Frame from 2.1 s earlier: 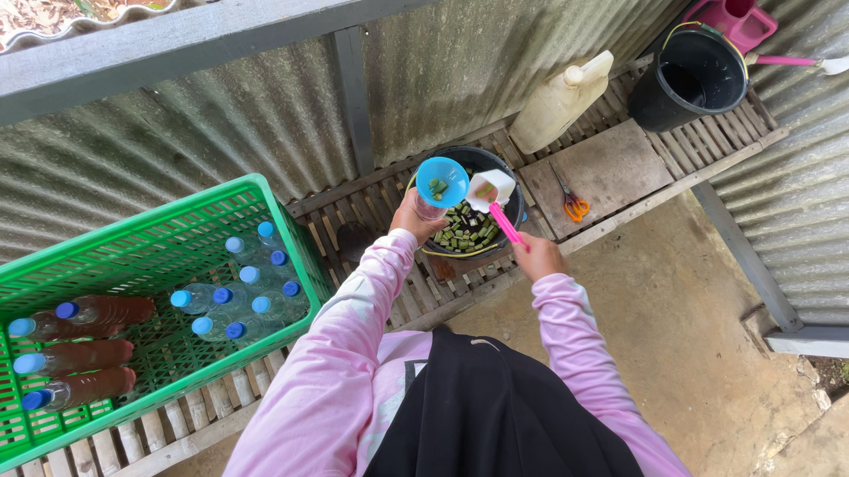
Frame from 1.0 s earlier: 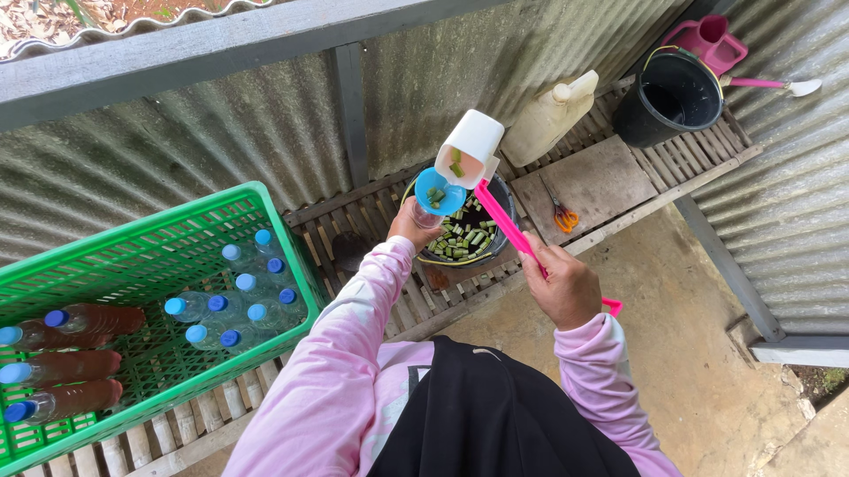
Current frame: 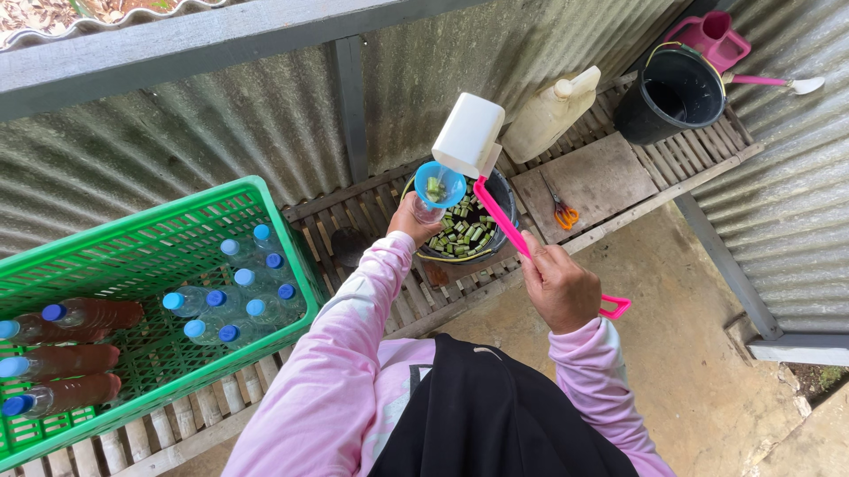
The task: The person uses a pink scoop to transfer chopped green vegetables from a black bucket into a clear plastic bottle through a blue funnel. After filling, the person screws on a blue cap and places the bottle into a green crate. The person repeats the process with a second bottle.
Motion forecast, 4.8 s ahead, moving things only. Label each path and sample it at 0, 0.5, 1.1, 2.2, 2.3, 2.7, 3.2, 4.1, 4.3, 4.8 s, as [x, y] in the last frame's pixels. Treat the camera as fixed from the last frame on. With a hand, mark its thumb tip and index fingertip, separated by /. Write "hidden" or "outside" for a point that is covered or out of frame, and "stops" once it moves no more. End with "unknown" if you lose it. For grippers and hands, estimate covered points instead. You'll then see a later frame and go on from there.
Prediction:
white scoop with pink handle: [487, 200] [492, 225] [480, 240] [513, 201] [517, 196] [499, 185] [488, 186] [479, 190] stops
right hand: [524, 259]/[526, 232] [506, 249]/[511, 242] [491, 255]/[496, 251] [545, 252]/[544, 236] [549, 248]/[549, 229] [535, 242]/[536, 221] [523, 242]/[524, 219] [516, 248]/[518, 224] stops

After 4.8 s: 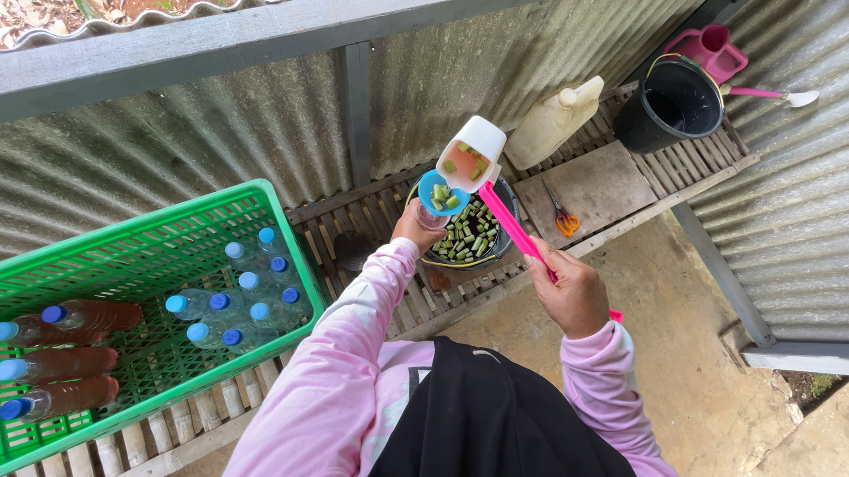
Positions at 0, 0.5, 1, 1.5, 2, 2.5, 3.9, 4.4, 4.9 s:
white scoop with pink handle: [494, 200] [496, 199] [493, 200] [491, 201] [488, 204] [489, 206] [489, 213] [485, 227] [460, 238]
left hand: [447, 233]/[432, 202] [447, 233]/[433, 202] [448, 232]/[433, 202] [447, 233]/[433, 203] [449, 233]/[433, 201] [450, 233]/[434, 202] [449, 233]/[434, 202] [450, 234]/[433, 200] [452, 230]/[431, 184]
right hand: [529, 259]/[531, 235] [531, 261]/[536, 237] [527, 261]/[531, 236] [526, 262]/[530, 237] [525, 263]/[528, 238] [525, 265]/[528, 239] [527, 273]/[529, 247] [499, 247]/[502, 235] [471, 242]/[470, 246]

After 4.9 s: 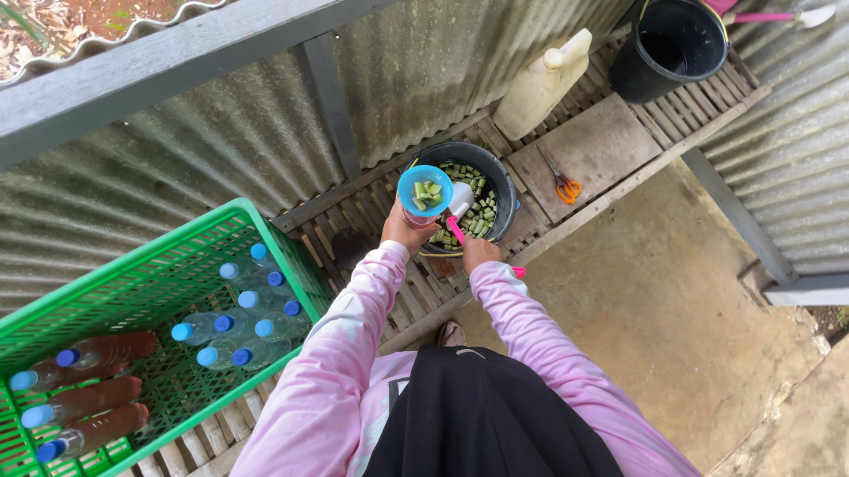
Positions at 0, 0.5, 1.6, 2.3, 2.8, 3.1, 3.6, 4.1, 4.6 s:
blue funnel: [424, 191] [425, 193] [470, 164] [482, 178] [458, 197] [450, 209] [456, 212] [549, 161] [537, 150]
clear plastic bottle: [418, 219] [417, 220] [426, 207] [421, 208] [418, 212] [418, 213] [422, 207] [483, 172] [530, 138]
left hand: [442, 226]/[414, 180] [442, 227]/[416, 189] [442, 223]/[421, 193] [444, 222]/[423, 194] [440, 227]/[418, 196] [441, 227]/[412, 189] [443, 217]/[423, 191] [503, 185]/[483, 156] [548, 155]/[531, 120]
right hand: [465, 235]/[464, 238] [438, 259]/[440, 244] [470, 194]/[474, 182] [496, 161]/[493, 156] [471, 180]/[468, 177] [458, 195]/[456, 190] [464, 197]/[462, 193] [563, 158]/[565, 148] [546, 139]/[549, 135]

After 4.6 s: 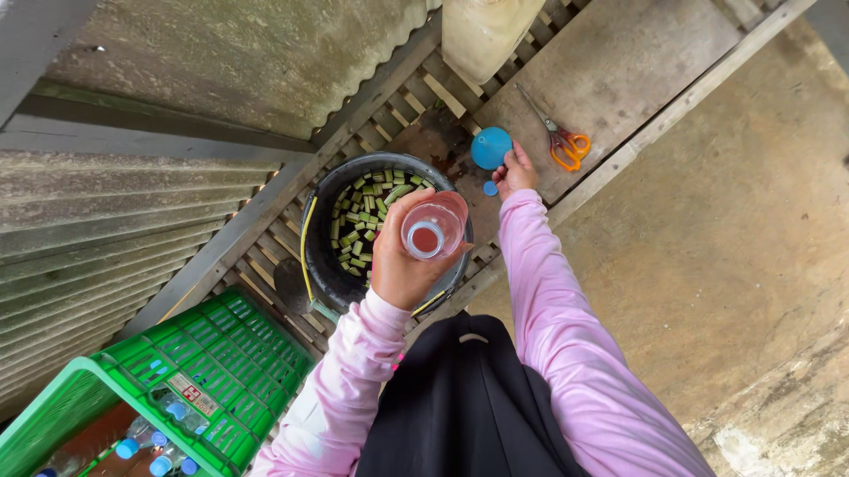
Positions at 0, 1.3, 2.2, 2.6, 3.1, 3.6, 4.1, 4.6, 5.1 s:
blue funnel: [492, 148] hidden [467, 204] [467, 204] [467, 204] [467, 204] hidden hidden hidden
clear plastic bottle: [432, 228] [442, 209] [409, 207] [402, 225] [323, 280] [152, 451] [131, 441] [67, 431] [63, 448]
light blue bottle cap: [490, 188] [463, 217] [374, 269] [358, 284] [248, 388] outside outside outside outside
left hand: [469, 248]/[429, 192] [444, 288]/[411, 240] [383, 333]/[344, 281] [373, 360]/[333, 298] outside/[197, 436] outside outside outside outside
right hand: [504, 128]/[513, 110] [430, 307]/[398, 283] [316, 408]/[279, 409] [281, 427]/[270, 420] outside outside outside outside outside

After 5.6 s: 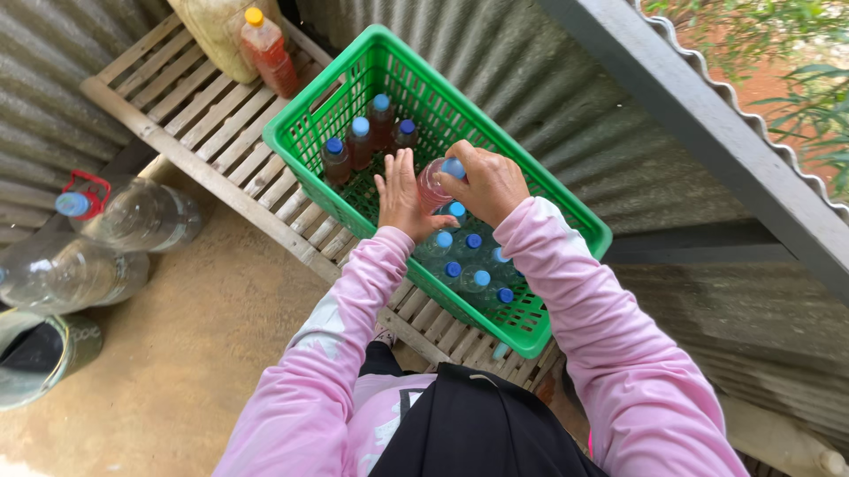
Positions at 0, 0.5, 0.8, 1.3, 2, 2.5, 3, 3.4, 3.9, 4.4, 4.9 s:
clear plastic bottle: [439, 183] [395, 183] [388, 175] [384, 163] stops
light blue bottle cap: [452, 168] [398, 175] [388, 166] [382, 151] [385, 145] stops
clear bluish plastic bottle: [454, 216] [454, 216] [454, 216] [454, 216] [454, 216] [451, 224] [487, 212] [570, 218] [715, 369] [646, 408] [646, 400]
bright blue bottle cap: [456, 208] [456, 208] [456, 208] [456, 208] [456, 208] [479, 202] [506, 195] [611, 210] [809, 404] [718, 454] [711, 442]
left hand: [453, 224]/[404, 150] [371, 171]/[360, 143] [370, 185]/[359, 157] [373, 190]/[362, 160] [410, 210]/[410, 157] [448, 229]/[470, 178] [502, 233]/[517, 162] [593, 236]/[630, 185] [766, 428]/[825, 391] [692, 465]/[720, 431] [691, 460]/[720, 424]
right hand: [438, 178]/[452, 160] [385, 168]/[386, 151] [374, 163]/[371, 144] [369, 146]/[364, 125] [433, 169]/[428, 148] [459, 201]/[453, 187] [513, 197]/[514, 179] [616, 220]/[630, 199] [811, 421]/[845, 415] [723, 468]/[738, 456] [709, 448]/[724, 436]

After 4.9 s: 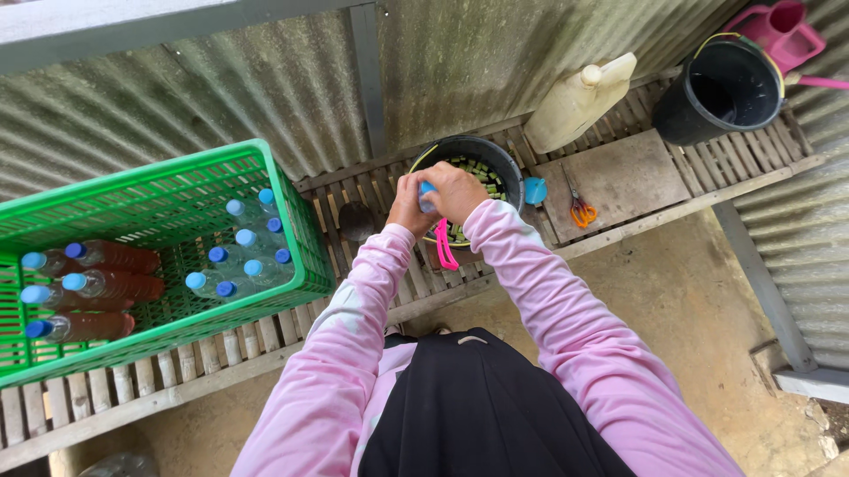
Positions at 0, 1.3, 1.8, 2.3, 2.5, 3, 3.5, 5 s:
white scoop with pink handle: [442, 238] [442, 238] [442, 238] [442, 238] [442, 238] [442, 238] [442, 238] [453, 221]
blue funnel: [533, 191] [533, 191] [533, 191] [533, 191] [533, 191] [534, 192] [547, 174] [420, 153]
clear bluish plastic bottle: [427, 200] [498, 158] [552, 148] [545, 145] [543, 146] [545, 146] [546, 146] [429, 180]
bright blue bottle cap: [427, 188] [498, 142] [558, 126] [533, 217] [526, 222] stops
left hand: [450, 208]/[429, 168] [516, 167]/[503, 122] [569, 157]/[565, 115] [572, 145]/[560, 109] [570, 146]/[558, 110] [574, 145]/[561, 110] [574, 145]/[559, 109] [458, 176]/[432, 148]
right hand: [420, 195]/[415, 178] [494, 144]/[500, 127] [591, 119]/[589, 105] [551, 189]/[549, 174] [542, 192]/[545, 177] [559, 155]/[553, 161] [577, 137]/[571, 143] [447, 250]/[442, 215]

